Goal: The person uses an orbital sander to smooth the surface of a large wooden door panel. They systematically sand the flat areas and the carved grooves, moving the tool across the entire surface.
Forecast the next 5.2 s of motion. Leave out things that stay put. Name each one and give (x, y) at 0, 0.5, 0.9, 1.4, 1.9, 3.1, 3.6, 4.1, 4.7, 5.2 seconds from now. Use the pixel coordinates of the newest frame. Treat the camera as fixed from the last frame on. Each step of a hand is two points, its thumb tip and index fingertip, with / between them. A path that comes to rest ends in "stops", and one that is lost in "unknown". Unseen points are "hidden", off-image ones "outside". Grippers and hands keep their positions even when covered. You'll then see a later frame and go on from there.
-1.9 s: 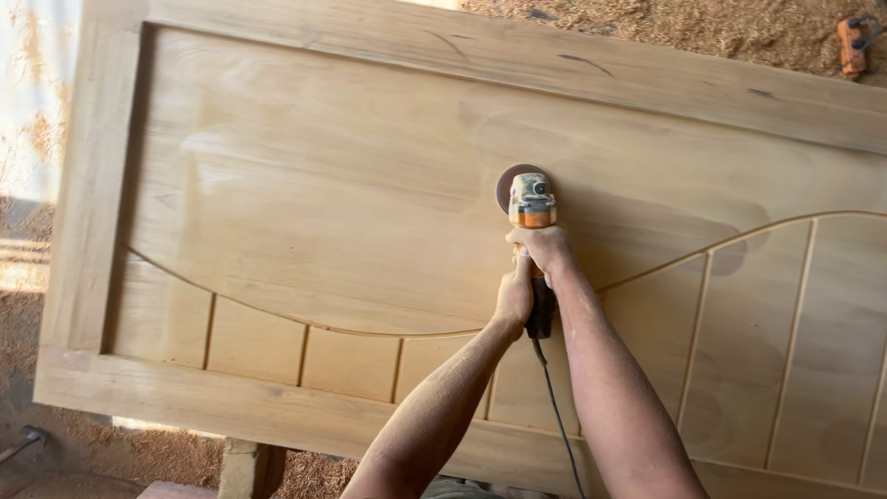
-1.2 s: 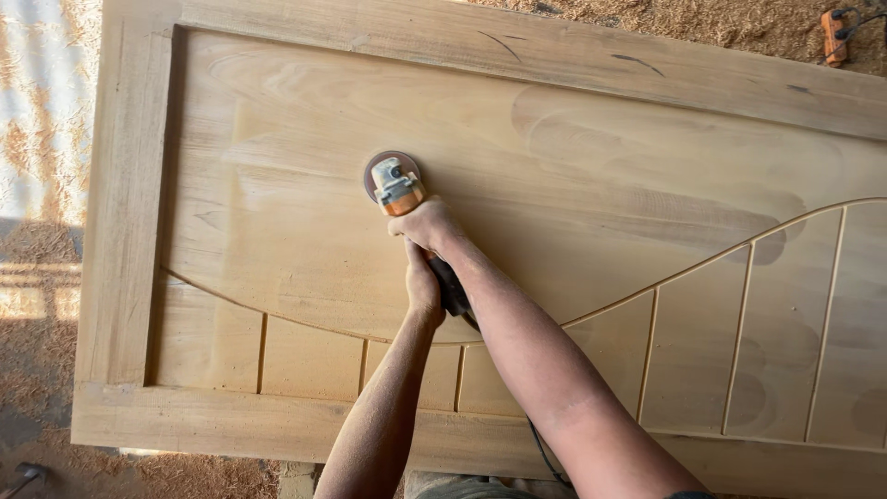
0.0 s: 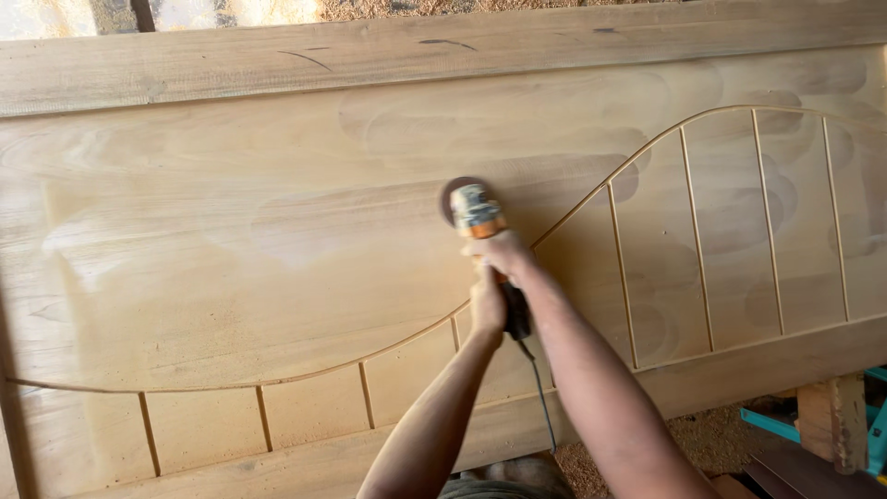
orange and black corded disc sander: (489, 240) (470, 299) (584, 284) (524, 290) (609, 224) (602, 200) (475, 272) (658, 284) (510, 334) (389, 395)
left hand: (483, 260)/(512, 282) (477, 325)/(503, 322) (576, 303)/(601, 321) (532, 312)/(564, 305) (608, 242)/(626, 256) (596, 214)/(602, 248) (486, 298)/(504, 282) (640, 300)/(662, 328) (494, 352)/(523, 372) (395, 422)/(423, 394)
right hand: (467, 253)/(472, 244) (463, 315)/(471, 299) (564, 293)/(565, 287) (524, 312)/(524, 298) (590, 237)/(592, 235) (584, 201)/(585, 198) (476, 294)/(472, 275) (640, 290)/(639, 284) (488, 341)/(492, 335) (388, 420)/(400, 398)

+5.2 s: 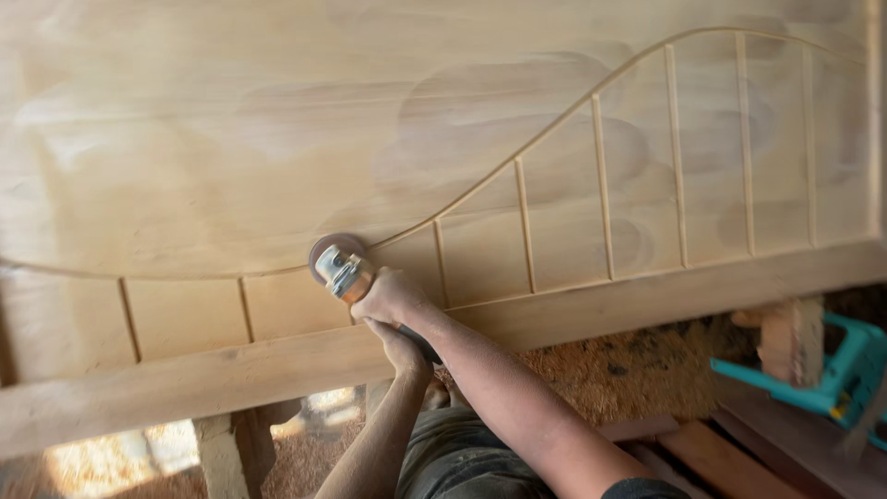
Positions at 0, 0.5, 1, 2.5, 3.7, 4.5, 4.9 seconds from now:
orange and black corded disc sander: (363, 294) (558, 298) (624, 342) (672, 332) (685, 285) (617, 318) (726, 294)
left hand: (369, 322)/(398, 300) (539, 307)/(555, 329) (600, 350)/(603, 366) (652, 343)/(673, 350) (675, 305)/(676, 318) (608, 339)/(618, 329) (715, 311)/(722, 311)
right hand: (361, 311)/(374, 295) (542, 303)/(545, 302) (615, 358)/(618, 348) (665, 341)/(662, 331) (668, 297)/(671, 293) (627, 338)/(622, 326) (729, 311)/(723, 301)

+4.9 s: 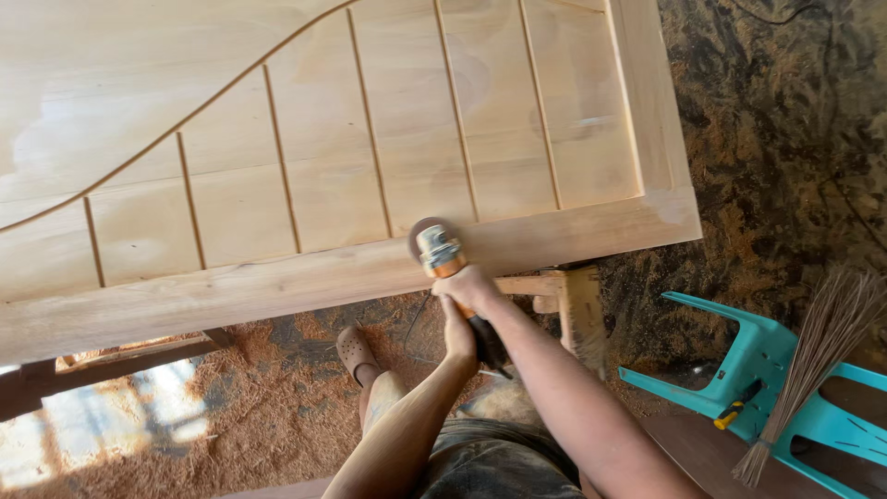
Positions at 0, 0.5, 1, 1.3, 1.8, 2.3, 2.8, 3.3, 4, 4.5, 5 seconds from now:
orange and black corded disc sander: (452, 277) (640, 261) (568, 260) (505, 276) (582, 253) (711, 230) (656, 251) (697, 234) (693, 229) (698, 226) (682, 246)
left hand: (440, 298)/(475, 301) (622, 270)/(639, 300) (554, 271)/(580, 295) (494, 291)/(529, 309) (573, 271)/(592, 276) (699, 241)/(694, 272) (650, 266)/(677, 279) (686, 242)/(698, 271) (669, 241)/(691, 270) (679, 238)/(688, 269) (666, 259)/(689, 286)
right hand: (436, 294)/(440, 285) (624, 263)/(625, 257) (549, 268)/(551, 263) (489, 289)/(493, 278) (570, 266)/(573, 259) (697, 228)/(695, 223) (648, 262)/(648, 253) (682, 234)/(683, 229) (672, 237)/(671, 231) (682, 225)/(683, 220) (669, 253)/(669, 246)

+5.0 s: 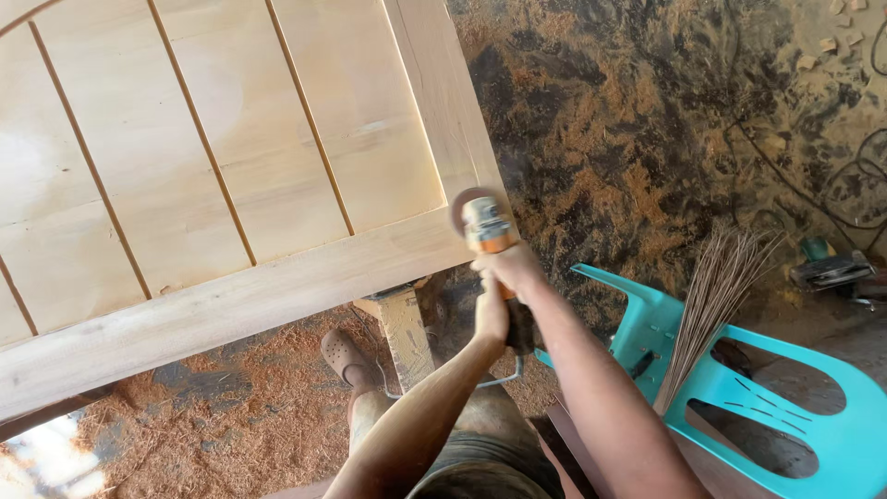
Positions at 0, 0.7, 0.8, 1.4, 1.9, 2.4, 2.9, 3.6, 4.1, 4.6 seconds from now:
orange and black corded disc sander: (499, 256) (533, 272) (519, 278) (413, 304) (451, 305) (496, 277) (379, 322) (229, 369) (325, 319) (432, 263)
left hand: (484, 273)/(519, 295) (517, 288)/(542, 312) (503, 295)/(528, 321) (397, 322)/(437, 334) (439, 322)/(477, 330) (483, 289)/(505, 315) (369, 337)/(406, 357) (219, 393)/(274, 381) (313, 342)/(366, 340) (419, 276)/(437, 305)
right hand: (477, 271)/(483, 259) (510, 277)/(514, 267) (497, 282)/(501, 278) (390, 320)/(399, 308) (431, 323)/(436, 307) (470, 282)/(475, 275) (344, 332)/(353, 326) (196, 401)/(212, 382) (299, 340)/(309, 325) (403, 270)/(410, 264)

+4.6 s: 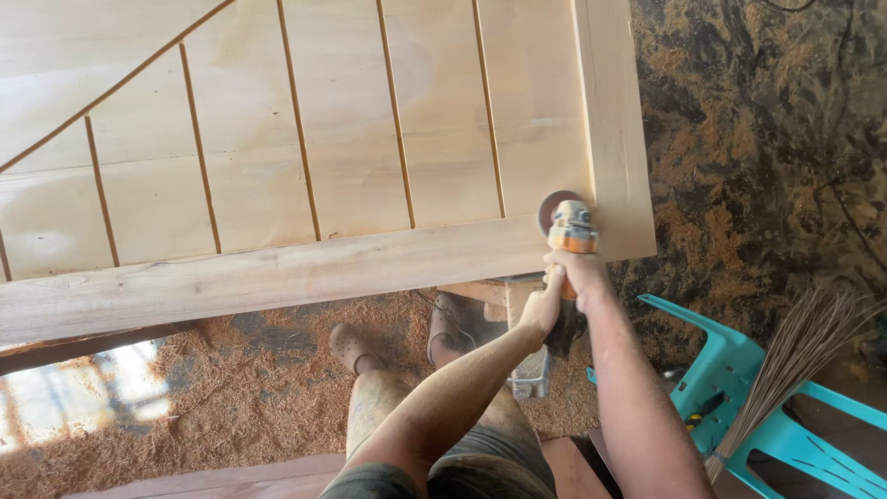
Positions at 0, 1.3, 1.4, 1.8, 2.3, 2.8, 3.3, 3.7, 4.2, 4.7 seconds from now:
orange and black corded disc sander: (571, 256) (254, 290) (232, 291) (340, 287) (524, 272) (500, 300) (372, 309) (278, 312) (174, 320) (360, 306)
left hand: (557, 266)/(555, 299) (241, 315)/(296, 318) (220, 322)/(276, 318) (326, 311)/(374, 315) (508, 283)/(529, 319) (485, 312)/(501, 346) (361, 322)/(390, 354) (261, 330)/(308, 354) (153, 344)/(214, 344) (352, 323)/(380, 352)
right hand: (549, 257)/(553, 253) (235, 311)/(250, 299) (213, 318)/(229, 303) (318, 309)/(328, 295) (499, 274)/(507, 266) (481, 300)/(486, 298) (336, 312)/(346, 310) (243, 319)/(257, 311) (131, 336)/(167, 325) (357, 287)/(355, 306)

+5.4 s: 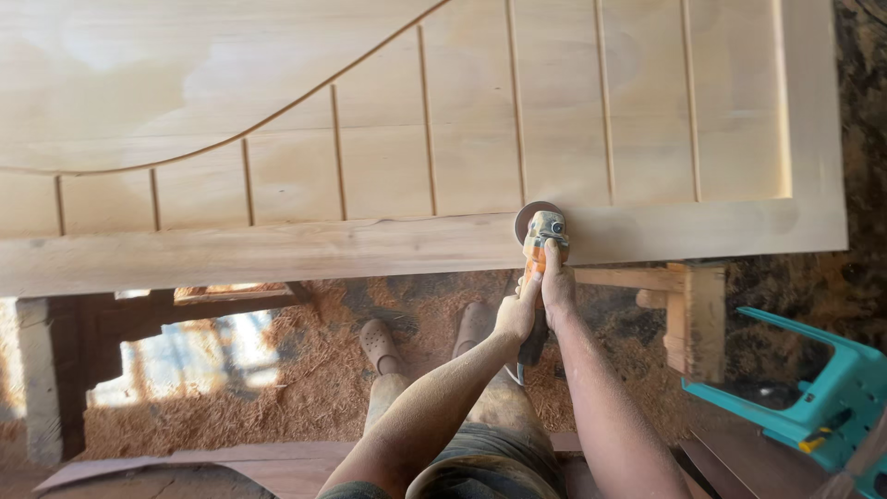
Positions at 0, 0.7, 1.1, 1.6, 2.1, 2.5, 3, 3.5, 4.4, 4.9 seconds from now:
orange and black corded disc sander: (542, 269) (389, 275) (347, 277) (509, 264) (619, 276) (547, 293) (450, 294) (352, 295) (479, 303) (464, 287)
left hand: (536, 275)/(536, 295) (379, 287)/(407, 312) (334, 293)/(372, 300) (505, 270)/(526, 295) (620, 288)/(618, 316) (543, 304)/(549, 327) (442, 306)/(456, 323) (343, 306)/(375, 327) (474, 309)/(488, 338) (458, 318)/(467, 347)
right hand: (553, 240)/(531, 261) (380, 251)/(379, 272) (330, 259)/(342, 284) (514, 234)/(502, 258) (642, 253)/(611, 274) (561, 270)/(547, 278) (453, 271)/(459, 270) (340, 273)/(343, 284) (482, 272)/(473, 280) (441, 291)/(449, 285)

